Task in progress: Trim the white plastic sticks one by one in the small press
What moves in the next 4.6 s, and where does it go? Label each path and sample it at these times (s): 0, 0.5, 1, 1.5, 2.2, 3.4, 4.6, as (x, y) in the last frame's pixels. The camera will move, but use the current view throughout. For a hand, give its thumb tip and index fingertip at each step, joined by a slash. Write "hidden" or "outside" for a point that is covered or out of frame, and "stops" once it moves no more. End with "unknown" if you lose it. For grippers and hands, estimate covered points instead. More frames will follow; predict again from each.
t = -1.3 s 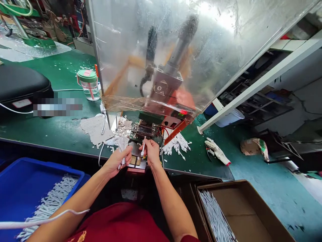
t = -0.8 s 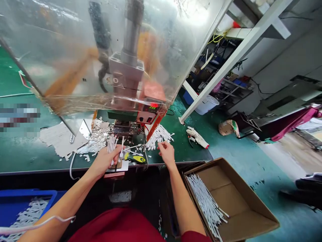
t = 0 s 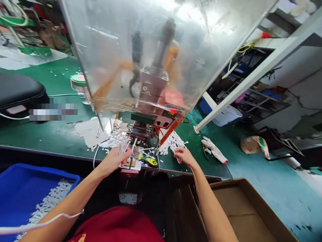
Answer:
bunch of white plastic sticks: (123, 148) (113, 152) (111, 152) (112, 154) (128, 147) (123, 148) (112, 150)
white plastic stick: hidden (147, 153) (140, 149) (139, 148) hidden hidden hidden
white plastic stick: hidden hidden hidden hidden (138, 147) (154, 152) hidden
white plastic stick: hidden hidden hidden hidden hidden (132, 146) (141, 150)
left hand: (133, 150)/(131, 155) (122, 146)/(121, 152) (119, 147)/(121, 149) (122, 149)/(123, 150) (138, 147)/(138, 149) (133, 148)/(131, 155) (122, 147)/(123, 150)
right hand: (173, 153)/(175, 153) (146, 146)/(149, 153) (139, 143)/(141, 148) (138, 141)/(141, 146) (139, 141)/(140, 148) (155, 148)/(153, 150) (140, 143)/(143, 149)

